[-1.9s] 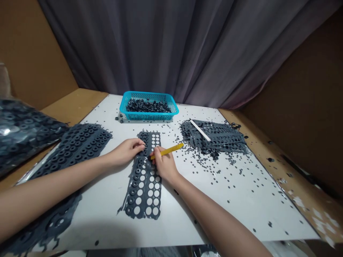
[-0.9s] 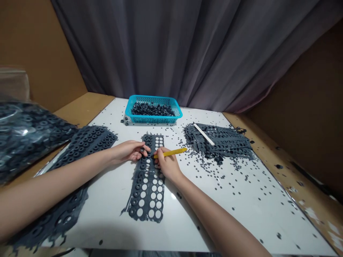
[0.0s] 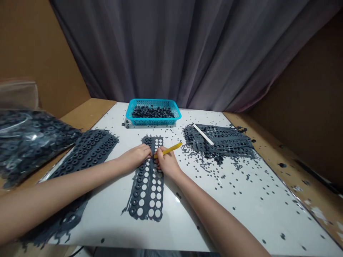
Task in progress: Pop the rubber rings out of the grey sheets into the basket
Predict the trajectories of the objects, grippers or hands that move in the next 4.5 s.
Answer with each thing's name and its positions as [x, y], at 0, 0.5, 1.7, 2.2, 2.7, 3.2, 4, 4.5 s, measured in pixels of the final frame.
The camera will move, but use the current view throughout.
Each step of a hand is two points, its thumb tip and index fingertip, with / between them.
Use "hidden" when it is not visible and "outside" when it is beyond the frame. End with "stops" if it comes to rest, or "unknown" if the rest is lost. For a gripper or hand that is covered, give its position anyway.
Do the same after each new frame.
handful of dark rubber rings: hidden hidden hidden [139, 138] [145, 145] [145, 147] hidden hidden
left hand: [149, 155]/[149, 159] [149, 142]/[150, 146] [149, 151]/[150, 155] [149, 139]/[147, 142] [148, 140]/[153, 145] [148, 141]/[152, 147] [156, 132]/[154, 139] [188, 135]/[184, 138]
right hand: [158, 148]/[155, 156] [158, 146]/[159, 151] [158, 146]/[160, 151] [158, 146]/[160, 151] [159, 141]/[161, 147] [159, 149]/[160, 146] [160, 149]/[160, 146] [158, 154]/[156, 151]

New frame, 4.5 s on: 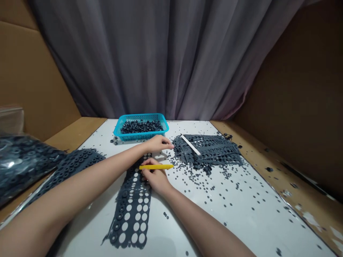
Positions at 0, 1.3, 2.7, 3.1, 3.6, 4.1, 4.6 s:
yellow pen-shaped tool: [156, 167] [158, 160] [155, 158] [157, 158] [152, 157] [155, 157] [153, 168]
left hand: [173, 148]/[171, 151] [136, 160]/[138, 160] [137, 163]/[138, 166] [137, 166]/[140, 165] [138, 165]/[137, 167] [136, 160]/[137, 162] [130, 152]/[133, 153]
right hand: [145, 170]/[142, 167] [146, 162]/[146, 164] [146, 160]/[147, 164] [147, 159]/[147, 163] [145, 160]/[145, 164] [146, 159]/[147, 164] [142, 166]/[138, 167]

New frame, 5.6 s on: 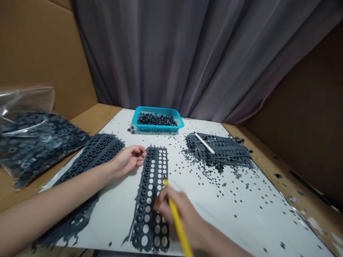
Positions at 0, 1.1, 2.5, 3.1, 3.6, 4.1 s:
yellow pen-shaped tool: [177, 221] [168, 146] [172, 147] stops
handful of dark rubber rings: [139, 154] hidden [149, 152] [145, 146] [144, 141] [144, 137]
left hand: [142, 154]/[143, 151] [152, 157]/[154, 157] [156, 146]/[156, 152] [151, 145]/[154, 146] [154, 153]/[155, 155] [151, 139]/[150, 140]
right hand: [160, 204]/[158, 202] [162, 150]/[160, 157] [165, 148]/[160, 151] stops

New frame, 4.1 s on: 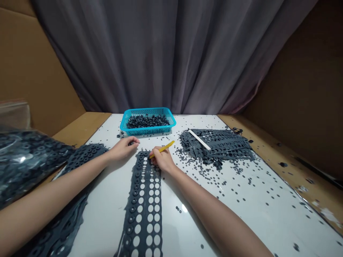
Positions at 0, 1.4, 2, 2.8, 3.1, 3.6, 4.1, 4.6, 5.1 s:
left hand: [140, 144]/[140, 145] [142, 145]/[143, 146] [147, 154]/[147, 156] [142, 108]/[142, 110] [139, 117]/[139, 118] [139, 158]/[144, 153] [139, 154]/[144, 154] [142, 153]/[142, 156] [137, 146]/[139, 147]

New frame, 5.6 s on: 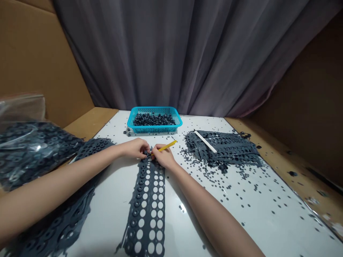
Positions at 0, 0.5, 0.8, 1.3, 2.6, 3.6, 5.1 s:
yellow pen-shaped tool: [164, 148] [164, 148] [168, 148] [164, 149] [163, 152] [164, 152] [160, 160]
left hand: [144, 156]/[148, 154] [146, 149]/[146, 152] [143, 148]/[144, 148] [144, 160]/[146, 159] [144, 167]/[146, 163] [148, 160]/[145, 159] [141, 162]/[140, 166]
right hand: [154, 150]/[153, 156] [153, 150]/[153, 156] [155, 150]/[152, 154] [152, 152]/[152, 159] [151, 156]/[152, 164] [151, 156]/[151, 164] [144, 154]/[149, 154]

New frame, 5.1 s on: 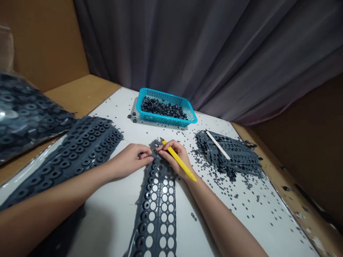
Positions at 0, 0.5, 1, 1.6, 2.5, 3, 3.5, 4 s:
yellow pen-shaped tool: [180, 161] [183, 156] [187, 165] [180, 164] [182, 163] [188, 169] [183, 169] [189, 168]
left hand: [153, 158]/[149, 162] [152, 159]/[147, 162] [150, 162]/[152, 161] [155, 163]/[154, 161] [157, 147]/[151, 149] [163, 141]/[166, 154] [174, 124]/[170, 130] [160, 108]/[161, 104]
right hand: [160, 151]/[165, 151] [167, 144]/[170, 145] [169, 163]/[168, 164] [166, 162]/[167, 167] [167, 162]/[167, 167] [175, 159]/[170, 157] [173, 160]/[167, 159] [176, 157]/[172, 154]

